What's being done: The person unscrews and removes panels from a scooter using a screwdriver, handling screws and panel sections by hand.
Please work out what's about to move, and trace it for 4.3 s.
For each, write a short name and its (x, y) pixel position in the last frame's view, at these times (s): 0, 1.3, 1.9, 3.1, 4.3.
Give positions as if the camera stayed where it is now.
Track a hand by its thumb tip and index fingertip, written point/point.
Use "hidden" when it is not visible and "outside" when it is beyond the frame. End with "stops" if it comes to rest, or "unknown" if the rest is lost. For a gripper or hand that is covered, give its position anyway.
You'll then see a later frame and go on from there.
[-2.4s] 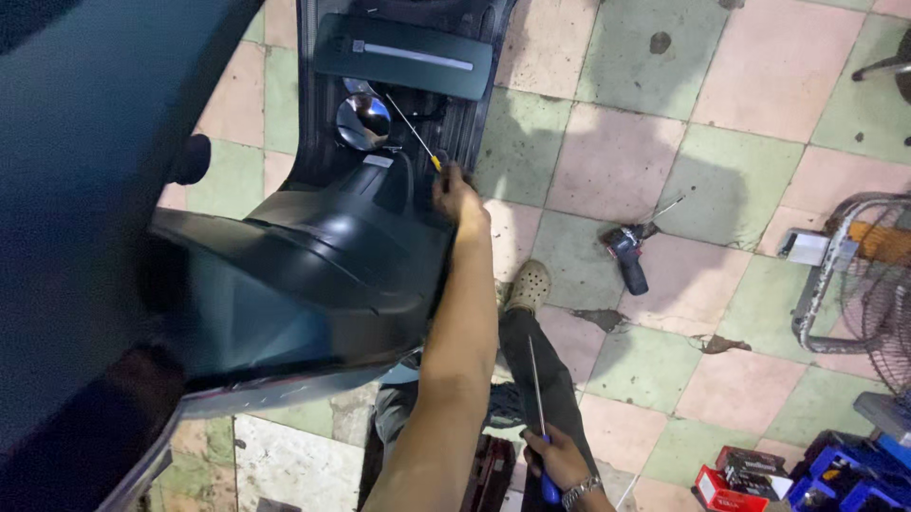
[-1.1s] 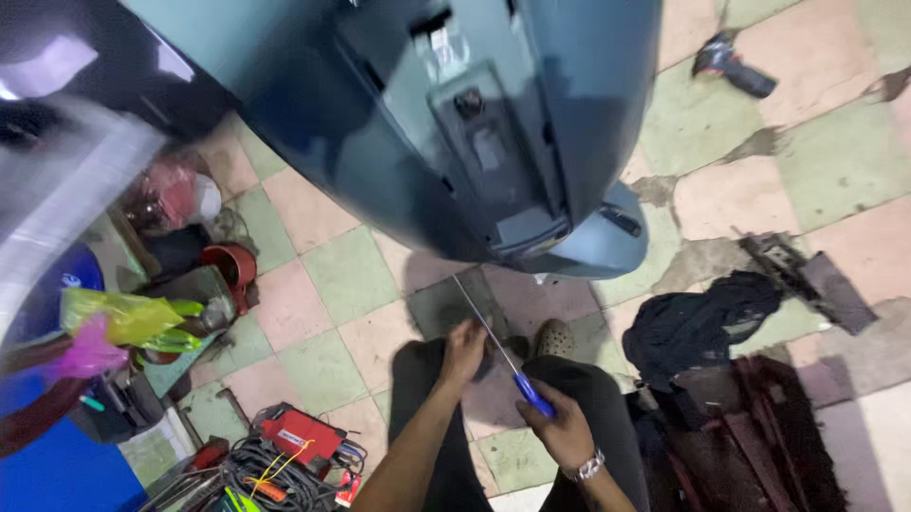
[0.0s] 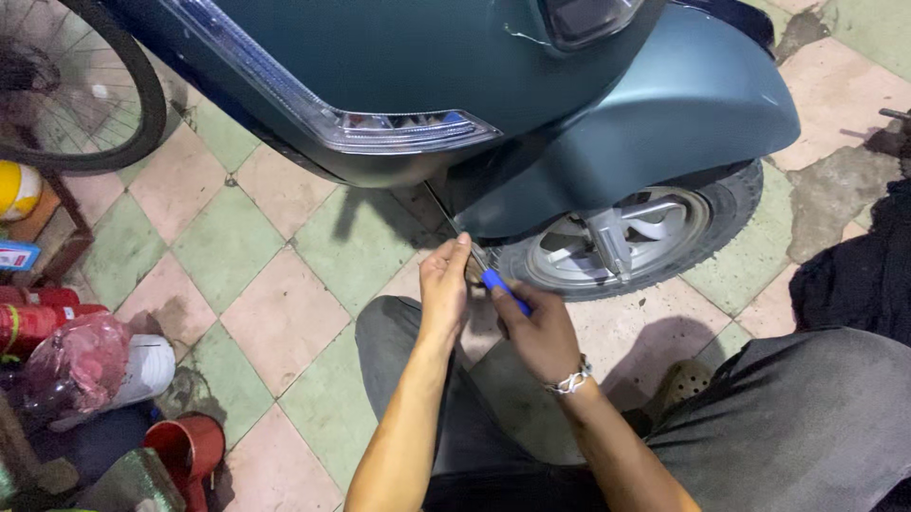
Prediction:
blue-handled screwdriver: (478, 259) (481, 236) (478, 235) (464, 241) (493, 239)
left hand: (463, 236)/(474, 258) (475, 220)/(482, 240) (466, 212)/(479, 224) (534, 297)/(529, 272) (500, 230)/(503, 242)
right hand: (494, 294)/(488, 287) (497, 286)/(501, 243) (487, 279)/(494, 243) (485, 302)/(498, 268) (517, 279)/(526, 253)

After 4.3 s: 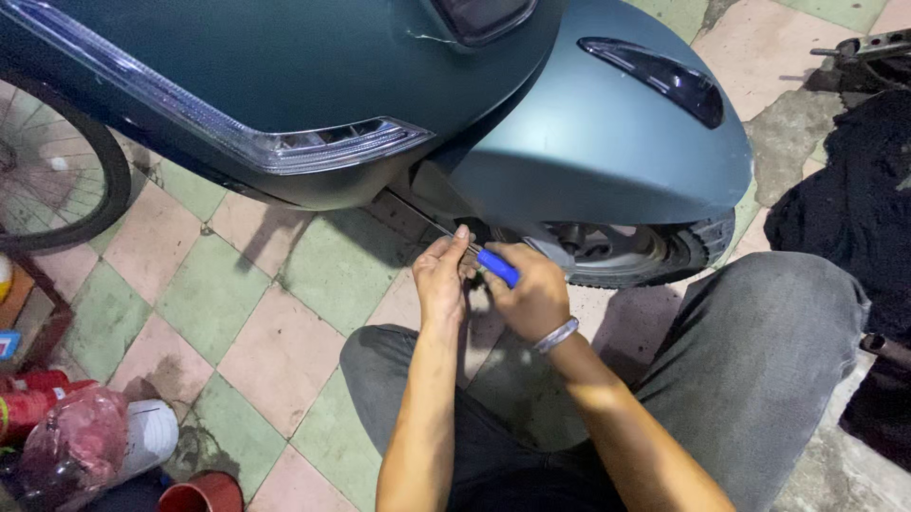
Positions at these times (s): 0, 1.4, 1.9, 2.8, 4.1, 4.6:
blue-handled screwdriver: (458, 239) (448, 249) (453, 240) (474, 258) (461, 257) (459, 257)
left hand: (463, 229)/(469, 240) (439, 226)/(450, 229) (437, 227)/(447, 229) (388, 210)/(392, 200) (393, 203)/(393, 182) (392, 206)/(389, 185)
right hand: (488, 271)/(491, 244) (477, 267)/(474, 283) (478, 266)/(482, 260) (498, 298)/(505, 277) (482, 292)/(488, 273) (479, 289)/(480, 276)

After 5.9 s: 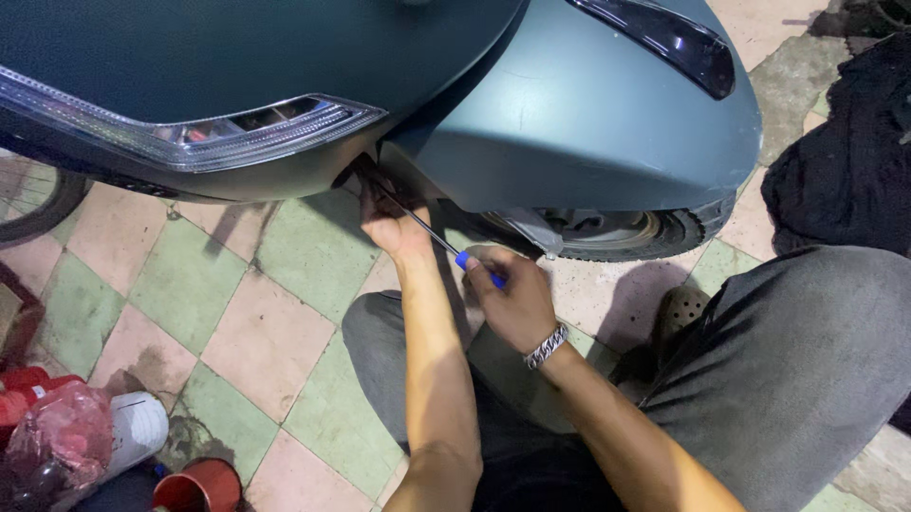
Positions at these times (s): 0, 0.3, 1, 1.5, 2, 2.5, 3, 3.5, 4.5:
blue-handled screwdriver: (440, 239) (439, 237) (430, 238) (435, 247) (431, 237) (433, 235) (433, 234) (434, 238) (454, 256)
left hand: (365, 181)/(363, 159) (369, 187)/(363, 168) (370, 196)/(363, 182) (372, 195)/(367, 184) (379, 187)/(374, 187) (378, 191)/(380, 188) (379, 190)/(384, 190) (350, 194)/(354, 177) (356, 187)/(358, 171)
right hand: (468, 261)/(464, 257) (468, 265)/(465, 258) (470, 261)/(460, 268) (472, 262)/(460, 275) (467, 256)/(458, 265) (464, 258)/(463, 266) (465, 274)/(469, 250) (464, 276)/(469, 251) (484, 298)/(489, 271)

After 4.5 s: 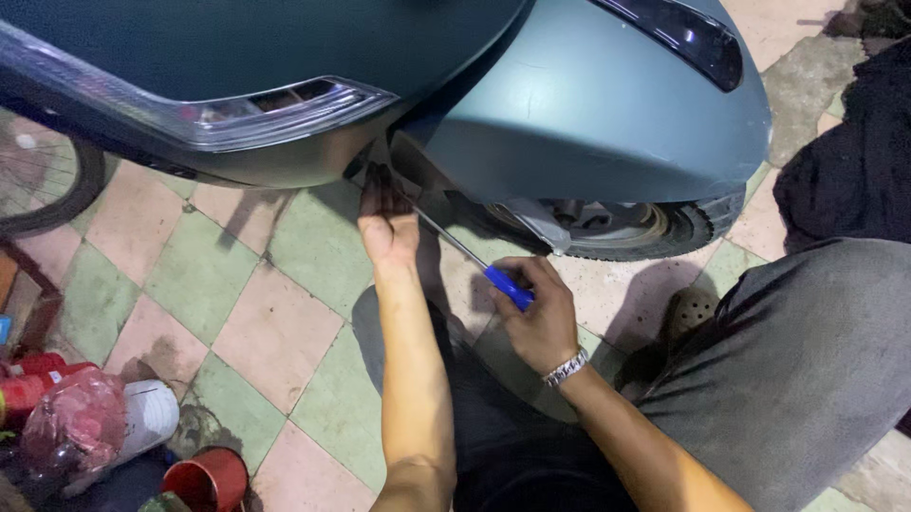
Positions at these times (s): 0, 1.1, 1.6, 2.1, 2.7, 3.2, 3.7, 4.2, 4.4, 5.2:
blue-handled screwdriver: (464, 252) (464, 255) (426, 231) (422, 228) (421, 228) (423, 227) (421, 226) (420, 223) (422, 224) (425, 216)
left hand: (369, 185)/(372, 170) (394, 192)/(393, 174) (393, 207)/(415, 220) (400, 196)/(403, 230) (399, 194)/(405, 219) (402, 193)/(404, 220) (402, 193)/(405, 220) (404, 195)/(411, 216) (403, 194)/(405, 221) (410, 193)/(422, 215)
right hand: (493, 294)/(498, 267) (494, 298)/(505, 272) (448, 285)/(450, 264) (439, 268)/(439, 249) (438, 268)/(442, 247) (438, 265)/(442, 246) (439, 267)/(441, 246) (437, 268)/(440, 250) (440, 266)/(442, 246) (439, 287)/(443, 246)

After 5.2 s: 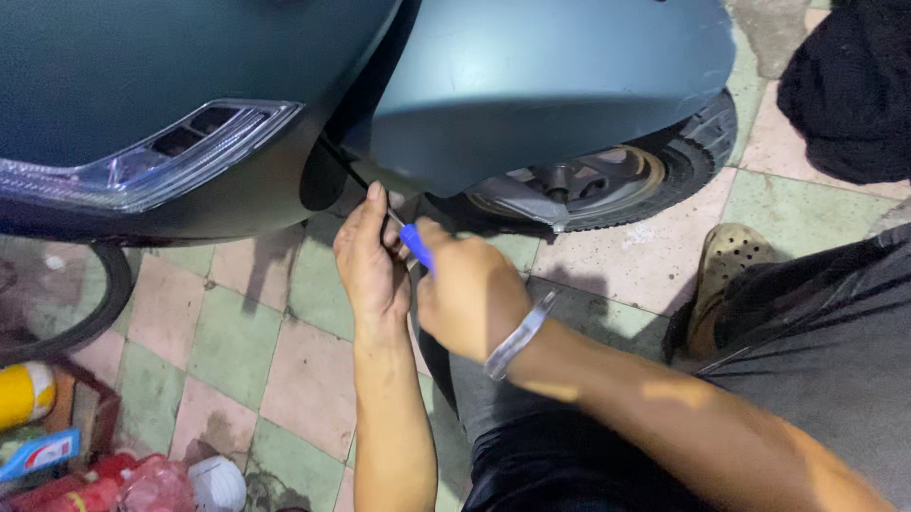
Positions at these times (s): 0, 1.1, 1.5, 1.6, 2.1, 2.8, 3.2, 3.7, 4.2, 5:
blue-handled screwdriver: (389, 210) (405, 223) (406, 220) (405, 218) (413, 221) (417, 227) (416, 227) (403, 224) (392, 220) (880, 44)
left hand: (368, 192)/(388, 211) (402, 238)/(424, 235) (416, 229)/(431, 238) (408, 236)/(429, 234) (432, 221)/(447, 240) (437, 230)/(439, 251) (430, 220)/(435, 233) (324, 162)/(335, 140) (314, 134)/(328, 103) (862, 237)/(871, 239)
right hand: (420, 282)/(413, 237) (442, 283)/(443, 254) (437, 277)/(455, 234) (437, 273)/(444, 232) (442, 260)/(453, 245) (435, 264)/(453, 247) (442, 265)/(456, 246) (428, 262)/(433, 239) (427, 271)/(414, 245) outside

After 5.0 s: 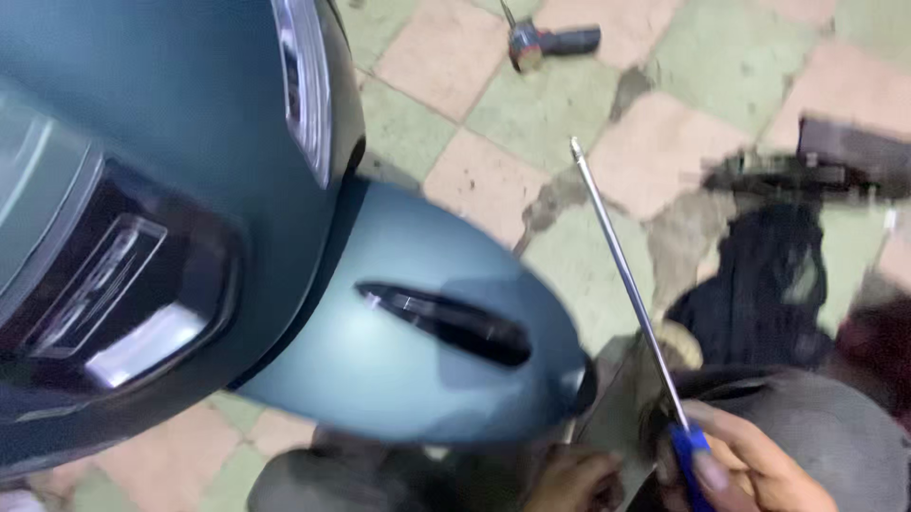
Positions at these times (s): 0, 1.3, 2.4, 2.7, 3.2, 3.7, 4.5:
blue-handled screwdriver: (652, 341) (389, 336) (317, 306) (319, 305) (320, 304) (325, 301) (319, 290)
scooter front wheel with teal fender: (420, 320) (257, 507) (186, 407) stops
left hand: (605, 461)/(612, 462) (424, 491)/(436, 482) (318, 315)/(340, 303) (320, 314)/(341, 306) (320, 312)/(344, 304) (317, 311)/(333, 299) (331, 291)/(349, 296)
right hand: (702, 468)/(689, 426) (401, 347)/(405, 362) (342, 308)/(323, 301) (346, 308)/(327, 299) (347, 305)/(328, 298) (352, 291)/(336, 305) (344, 303)/(343, 290)

